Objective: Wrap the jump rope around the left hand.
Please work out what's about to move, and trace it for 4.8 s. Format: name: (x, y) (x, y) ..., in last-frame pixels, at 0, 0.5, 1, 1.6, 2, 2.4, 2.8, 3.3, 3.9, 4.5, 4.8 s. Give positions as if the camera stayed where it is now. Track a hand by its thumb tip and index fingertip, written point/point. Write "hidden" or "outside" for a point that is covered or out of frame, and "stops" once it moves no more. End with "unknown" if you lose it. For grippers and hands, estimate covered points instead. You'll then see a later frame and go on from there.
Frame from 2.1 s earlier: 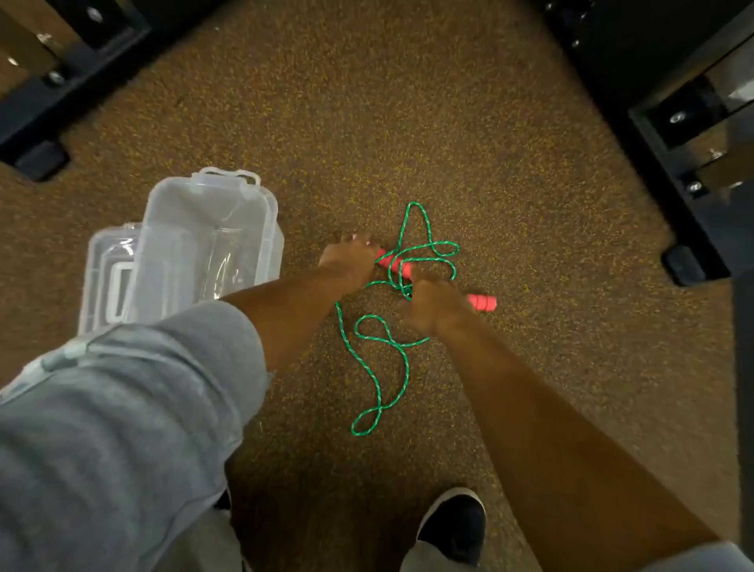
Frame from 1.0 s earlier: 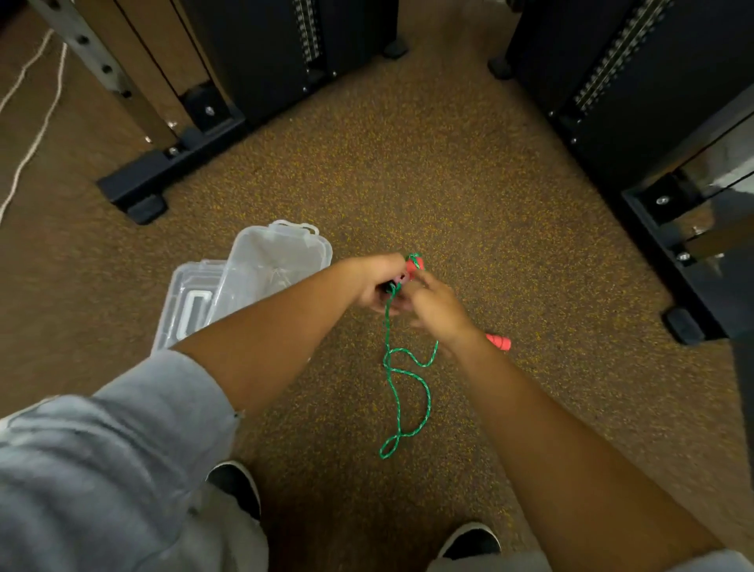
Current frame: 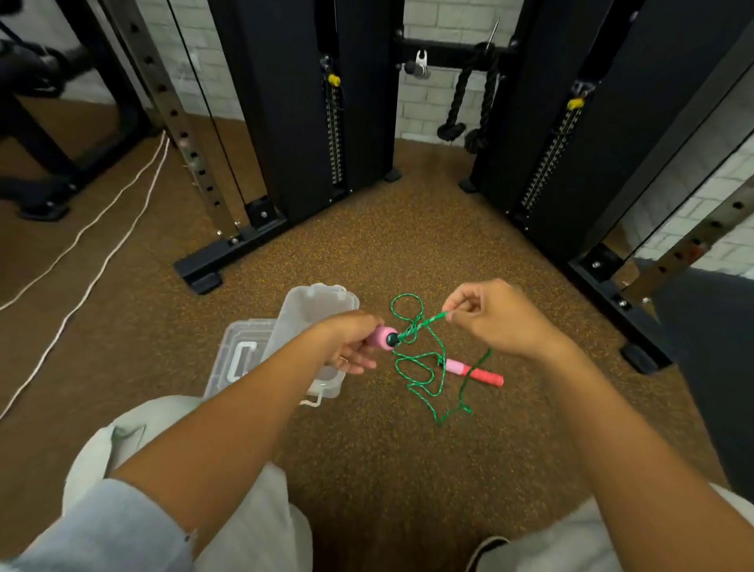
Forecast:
green jump rope with pink and red handles: (406, 340) (411, 342) (402, 335) (400, 332) (373, 311) (386, 320) (397, 331) (390, 306) (382, 303) (390, 313) (389, 300)
left hand: (381, 322)/(383, 339) (416, 304)/(428, 299) (417, 271)/(387, 237) (419, 293)/(399, 220) (386, 246)/(369, 216) (356, 212)/(380, 230) (382, 226)/(408, 241) (366, 209)/(389, 206) (369, 215)/(381, 212) (376, 219)/(403, 219) (358, 209)/(383, 204)
right hand: (448, 318)/(445, 320) (417, 287)/(412, 283) (424, 273)/(419, 272) (420, 262)/(409, 255) (383, 321)/(387, 343) (394, 292)/(392, 301) (422, 282)/(416, 283) (402, 318)/(391, 324) (390, 307)/(391, 322) (427, 268)/(417, 281) (403, 300)/(398, 319)

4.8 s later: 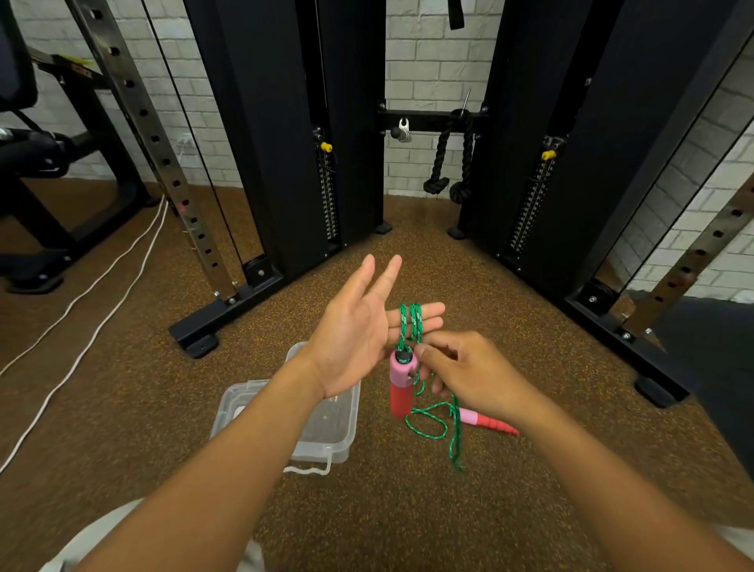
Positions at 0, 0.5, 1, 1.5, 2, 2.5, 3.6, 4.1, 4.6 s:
green jump rope with pink and red handles: (405, 349) (396, 342) (414, 363) (406, 348) (417, 359) (414, 340) (412, 365) (408, 334) (412, 339)
left hand: (370, 259)/(391, 254) (387, 271)/(396, 253) (397, 274)/(409, 268) (375, 268)/(383, 259) (406, 281)/(421, 269) (370, 265)/(397, 260) (405, 282)/(433, 280) (348, 256)/(390, 256) (379, 269)/(394, 258)
right hand: (418, 347)/(415, 368) (401, 355)/(413, 377) (439, 313)/(435, 333) (415, 357)/(431, 382) (428, 327)/(433, 340) (428, 341)/(419, 357) (427, 325)/(426, 331) (430, 336)/(423, 354) (422, 351)/(435, 369)

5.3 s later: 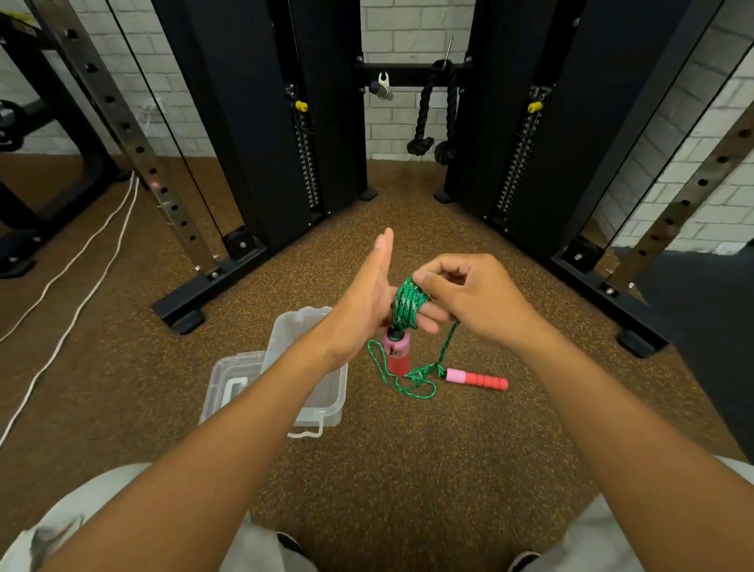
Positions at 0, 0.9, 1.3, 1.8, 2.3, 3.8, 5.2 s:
green jump rope with pink and red handles: (403, 320) (385, 297) (409, 332) (397, 303) (391, 309) (368, 288) (389, 314)
left hand: (378, 232)/(383, 225) (387, 234)/(377, 194) (400, 246)/(416, 233) (373, 234)/(380, 215) (375, 239)/(387, 219) (367, 247)/(375, 211) (414, 281)/(394, 233)
right hand: (416, 272)/(411, 286) (399, 313)/(401, 328) (419, 279)/(418, 291) (413, 316)/(411, 331) (414, 309)/(421, 327) (427, 283)/(427, 284) (434, 274)/(425, 278)

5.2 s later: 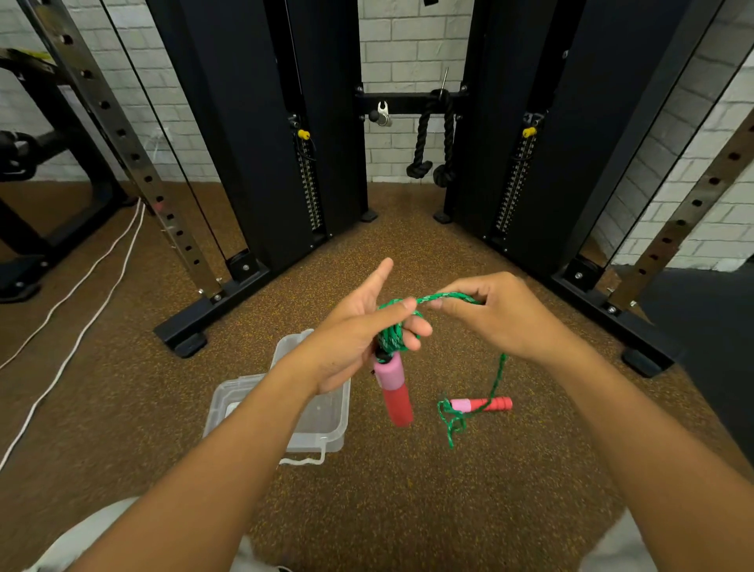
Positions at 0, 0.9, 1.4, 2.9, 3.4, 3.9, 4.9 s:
green jump rope with pink and red handles: (390, 341) (364, 303) (422, 335) (408, 322) (394, 335) (404, 330) (393, 312)
left hand: (415, 309)/(394, 259) (356, 265)/(342, 236) (416, 304)/(425, 263) (406, 285)/(401, 237) (368, 253)/(385, 242) (405, 287)/(408, 245) (394, 271)/(379, 224)
right hand: (434, 301)/(426, 304) (417, 309)/(420, 342) (413, 338)/(433, 353) (420, 338)/(426, 349) (418, 309)/(421, 313) (427, 290)/(415, 297) (412, 334)/(403, 345)

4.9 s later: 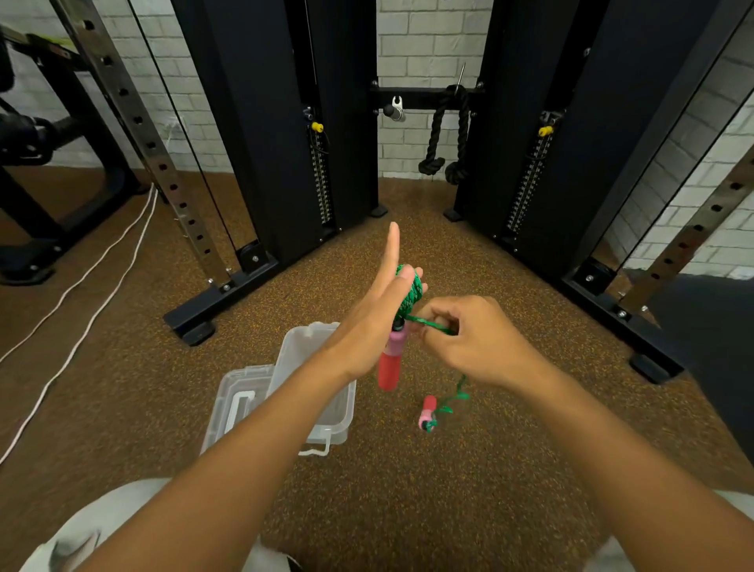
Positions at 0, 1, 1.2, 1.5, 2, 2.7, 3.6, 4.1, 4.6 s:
green jump rope with pink and red handles: (406, 307) (403, 333) (393, 309) (381, 297) (381, 283) (408, 337) (375, 295) (391, 335) (396, 309)
left hand: (411, 265)/(396, 218) (419, 303)/(407, 252) (394, 277)/(398, 238) (373, 263)/(391, 226) (356, 235)/(344, 211) (394, 247)/(422, 248) (350, 232)/(355, 217) (385, 249)/(415, 257) (350, 230)/(404, 238)
right hand: (424, 329)/(415, 340) (444, 304)/(446, 286) (440, 304)/(451, 295) (443, 290)/(433, 301) (403, 324)/(408, 329) (425, 301)/(421, 309) (416, 330)/(429, 348) (424, 304)/(420, 314) (431, 299)/(420, 314)

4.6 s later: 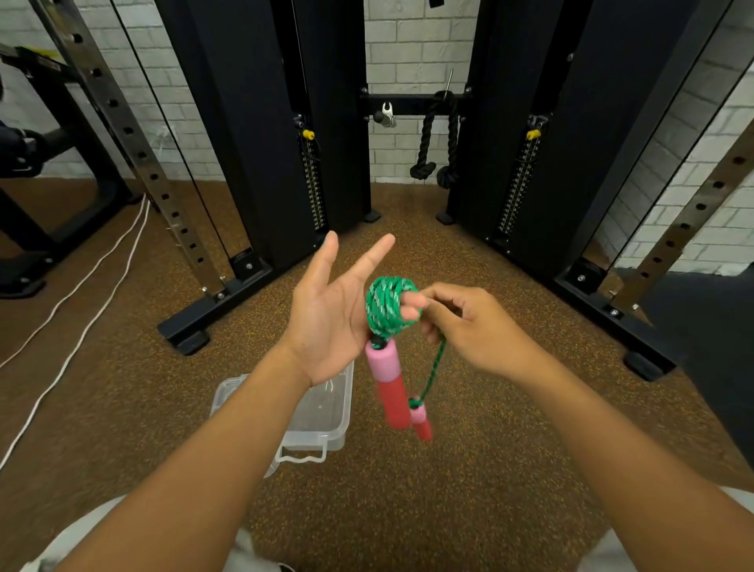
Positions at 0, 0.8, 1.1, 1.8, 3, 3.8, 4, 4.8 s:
green jump rope with pink and red handles: (386, 314) (361, 303) (383, 337) (376, 322) (372, 312) (388, 305) (390, 322) (387, 326)
left hand: (338, 237)/(393, 243) (343, 241)/(350, 219) (379, 270)/(390, 254) (384, 283)/(397, 249) (371, 272)/(395, 250) (388, 268)/(380, 223) (409, 286)/(404, 238) (406, 325)/(390, 275)
right hand: (421, 303)/(410, 318) (396, 331)/(398, 342) (408, 307)/(405, 317) (411, 318)/(405, 320) (403, 321)/(385, 313) (392, 304)/(382, 295) (402, 298)/(394, 271) (399, 313)/(385, 299)

